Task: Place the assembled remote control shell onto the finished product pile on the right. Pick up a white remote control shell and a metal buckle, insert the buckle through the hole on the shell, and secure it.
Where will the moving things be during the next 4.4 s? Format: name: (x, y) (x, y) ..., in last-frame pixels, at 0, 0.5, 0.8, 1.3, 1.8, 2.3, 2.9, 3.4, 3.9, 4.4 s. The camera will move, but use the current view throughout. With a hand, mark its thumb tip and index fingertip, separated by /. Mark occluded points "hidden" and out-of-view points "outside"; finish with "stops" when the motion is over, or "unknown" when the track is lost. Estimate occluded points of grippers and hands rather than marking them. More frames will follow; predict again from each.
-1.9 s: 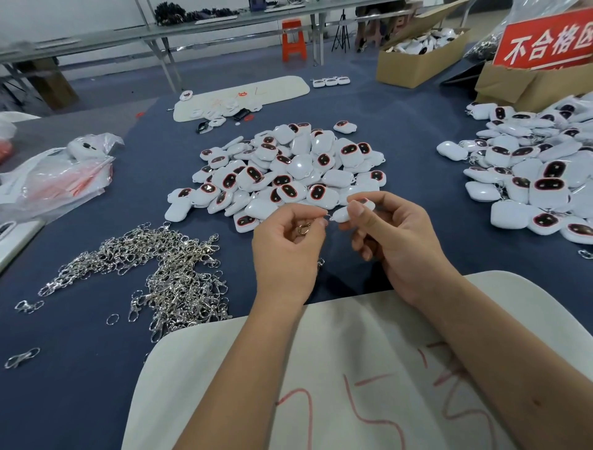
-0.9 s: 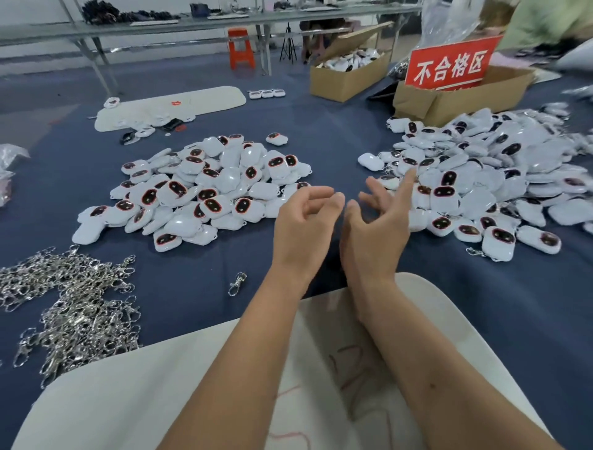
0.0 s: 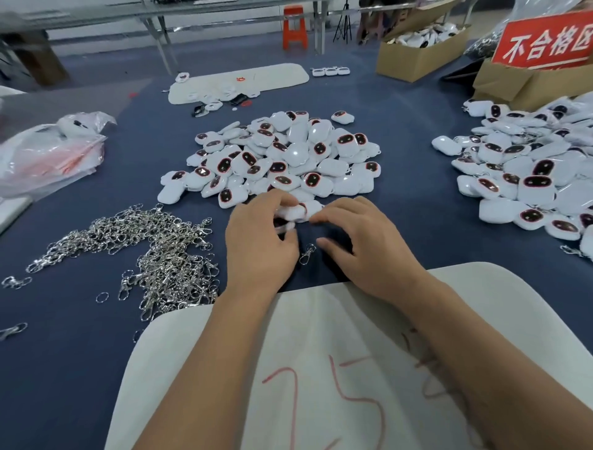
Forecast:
white remote control shell: (293, 212) (322, 225) (333, 229) (347, 215) (351, 254) (351, 247) (355, 241) stops
metal buckle: (307, 254) (310, 250) (312, 247) (318, 236) (325, 225) (325, 222) (322, 218) (331, 225) (335, 220) (335, 221)
left hand: (289, 230)/(300, 206) (324, 233)/(310, 237) (324, 255)/(324, 241) (317, 222)/(302, 238) (318, 214)/(316, 220) (318, 229)/(320, 219) (317, 219)/(317, 212) (327, 216)/(329, 217) (328, 216)/(334, 219) (331, 215)/(336, 215)
right hand: (322, 240)/(315, 222) (340, 226)/(327, 211) (332, 239)/(314, 223) (360, 192)/(377, 222) (329, 218)/(326, 214) (335, 221)/(333, 229) (329, 223)/(329, 217) (336, 213)/(335, 221) (340, 209)/(339, 219) (342, 207)/(341, 215)

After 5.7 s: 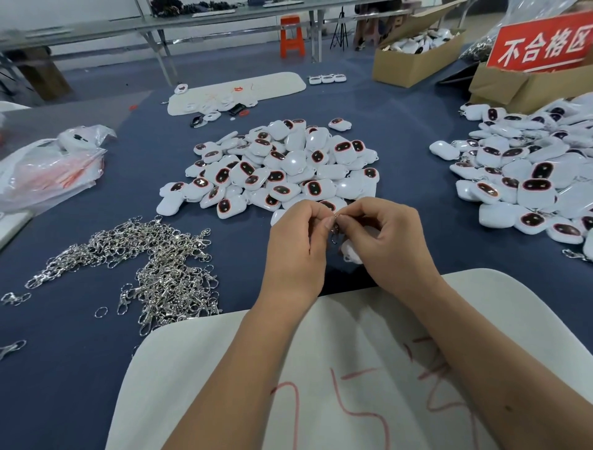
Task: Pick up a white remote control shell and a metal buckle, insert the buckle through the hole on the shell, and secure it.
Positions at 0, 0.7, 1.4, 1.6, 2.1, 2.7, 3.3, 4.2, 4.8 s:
white remote control shell: (353, 250) (363, 208) (357, 210) (356, 210) (355, 211) (361, 208) (355, 208) (348, 205) (347, 208)
metal buckle: (335, 232) (334, 241) (340, 237) (339, 238) (337, 235) (338, 222) (335, 233) (324, 222) (321, 226)
left hand: (324, 216)/(331, 222) (322, 226)/(331, 237) (327, 229)/(337, 237) (325, 231)/(334, 239) (320, 238)/(329, 237) (330, 224)/(335, 216) (320, 221)/(327, 225) (314, 213)/(314, 208) (310, 217)/(322, 212)
right hand: (343, 219)/(337, 222) (348, 213)/(361, 190) (351, 210)/(344, 198) (351, 211)/(345, 197) (350, 213)/(346, 203) (356, 202)/(352, 201) (337, 210)/(355, 199) (333, 217)/(348, 199) (330, 217)/(347, 202)

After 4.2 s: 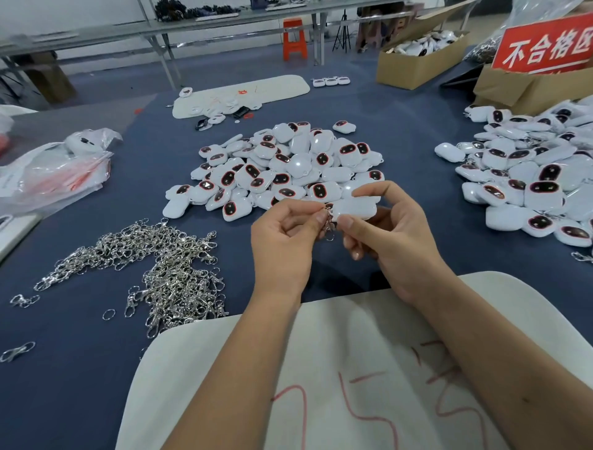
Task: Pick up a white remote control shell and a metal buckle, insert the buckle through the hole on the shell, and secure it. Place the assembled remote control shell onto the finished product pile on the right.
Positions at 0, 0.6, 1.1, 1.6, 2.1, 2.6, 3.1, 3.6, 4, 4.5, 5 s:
white remote control shell: (354, 208) (353, 210) (354, 209) (356, 209) (354, 205) (353, 209) (357, 203) (425, 190) hidden hidden hidden
metal buckle: (330, 225) (327, 229) (330, 221) (321, 226) (329, 211) (326, 220) (326, 217) (392, 207) hidden hidden hidden
bunch of metal buckles: (190, 251) (190, 251) (190, 251) (190, 251) (190, 251) (190, 251) (190, 251) (190, 251) (190, 251) (190, 251) (175, 259)
left hand: (321, 216)/(320, 210) (316, 219)/(328, 215) (325, 215)/(328, 211) (320, 221)/(332, 220) (323, 216)/(331, 213) (315, 218)/(324, 222) (319, 218)/(325, 214) (380, 213)/(390, 208) (401, 205)/(411, 201) (270, 230)/(260, 212) (251, 231)/(222, 223)
right hand: (340, 219)/(354, 201) (337, 220)/(353, 205) (341, 211)/(354, 200) (340, 214)/(354, 200) (342, 214)/(353, 196) (339, 216)/(351, 200) (350, 210)/(353, 193) (417, 178)/(427, 186) (422, 194)/(461, 156) (311, 257)/(303, 240) (297, 264)/(288, 244)

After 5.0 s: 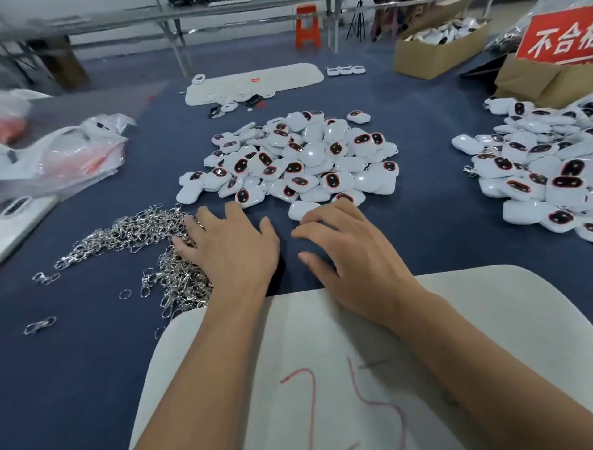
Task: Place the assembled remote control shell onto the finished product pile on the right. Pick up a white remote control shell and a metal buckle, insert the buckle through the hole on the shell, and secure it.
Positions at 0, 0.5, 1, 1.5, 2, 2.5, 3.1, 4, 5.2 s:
white remote control shell: (304, 211) (304, 211) (317, 214) (339, 227) (363, 241) (376, 228) (378, 221) (380, 216) (377, 204)
metal buckle: hidden hidden (297, 211) (313, 205) (332, 207) (336, 215) (344, 219) (341, 214) (362, 234)
bunch of metal buckles: (190, 243) (222, 267) (240, 265) stops
left hand: (263, 219)/(235, 210) (276, 223)/(255, 214) (298, 211)/(304, 207) (301, 191)/(306, 188) (324, 208)/(326, 204) (335, 215)/(330, 210) (335, 215)/(340, 214) (329, 207)/(334, 213) (348, 228)/(350, 230)
right hand: (309, 252)/(300, 232) (308, 249)/(299, 243) (337, 241)/(310, 201) (344, 214)/(339, 221) (348, 209)/(339, 204) (345, 216)/(342, 215) (347, 208)/(345, 213) (348, 206)/(343, 210) (367, 193)/(392, 199)

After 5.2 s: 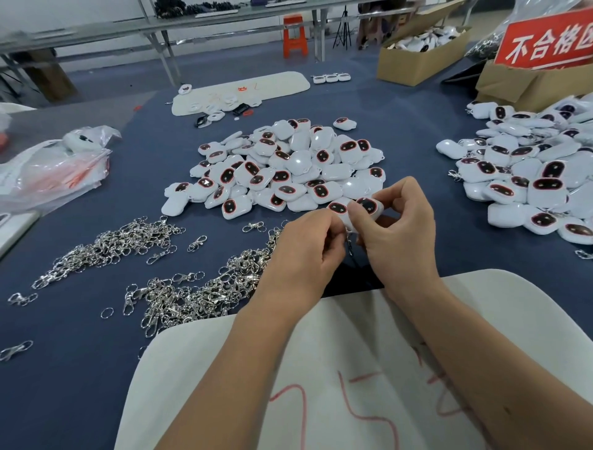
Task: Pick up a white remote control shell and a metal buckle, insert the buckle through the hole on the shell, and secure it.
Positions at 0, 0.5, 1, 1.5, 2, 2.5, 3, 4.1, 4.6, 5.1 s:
white remote control shell: (364, 211) (366, 208) (348, 202) (345, 209) (345, 206) (347, 209) (347, 211) (350, 209) (346, 210) (351, 207)
metal buckle: (350, 241) (344, 232) (329, 221) (322, 234) (315, 218) (323, 215) (324, 213) (329, 233) (329, 217) (334, 233)
left hand: (336, 236)/(337, 238) (335, 225)/(338, 224) (322, 214)/(324, 209) (315, 226)/(325, 227) (309, 207)/(306, 200) (327, 220)/(320, 207) (318, 215)/(323, 212) (327, 213)/(327, 228) (329, 212)/(331, 222) (333, 221)/(332, 231)
right hand: (353, 201)/(378, 206) (356, 200)/(377, 198) (349, 207)/(343, 192) (334, 214)/(347, 200) (338, 197)/(351, 208) (341, 201)/(339, 203) (341, 203)/(346, 204) (350, 199)/(346, 204) (348, 200)/(343, 212) (349, 199)/(343, 189)

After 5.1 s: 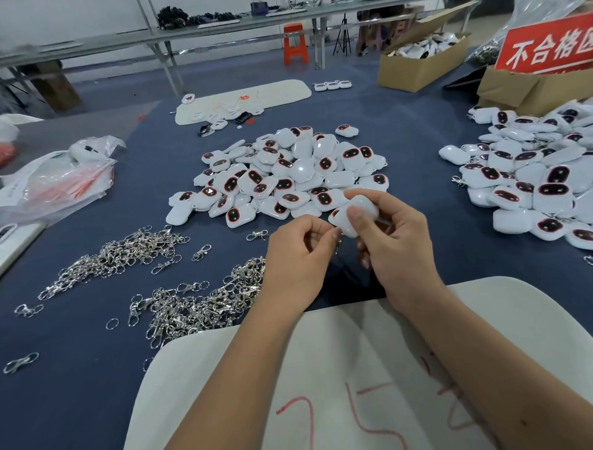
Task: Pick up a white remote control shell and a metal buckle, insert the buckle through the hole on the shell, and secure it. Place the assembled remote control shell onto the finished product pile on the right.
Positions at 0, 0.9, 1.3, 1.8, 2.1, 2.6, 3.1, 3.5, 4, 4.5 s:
white remote control shell: (355, 215) (356, 220) (359, 216) (356, 217) (359, 217) (355, 218) (362, 216) (410, 202) hidden hidden
metal buckle: (338, 241) (341, 233) (343, 227) (339, 238) (339, 236) (341, 230) (341, 231) (387, 211) hidden hidden
left hand: (337, 229)/(336, 239) (336, 236)/(339, 236) (338, 231)/(339, 230) (332, 238)/(337, 237) (333, 241)/(337, 239) (332, 236)/(337, 237) (333, 234)/(337, 234) (376, 216)/(380, 214) (426, 199)/(433, 193) (301, 238)/(304, 226)
right hand: (353, 207)/(347, 197) (358, 207)/(356, 220) (363, 203)/(360, 209) (352, 207)/(351, 202) (356, 206)/(356, 206) (359, 204)/(353, 216) (365, 201)/(365, 202) (414, 187)/(425, 195) (461, 198)/(471, 170) (336, 250)/(317, 228)

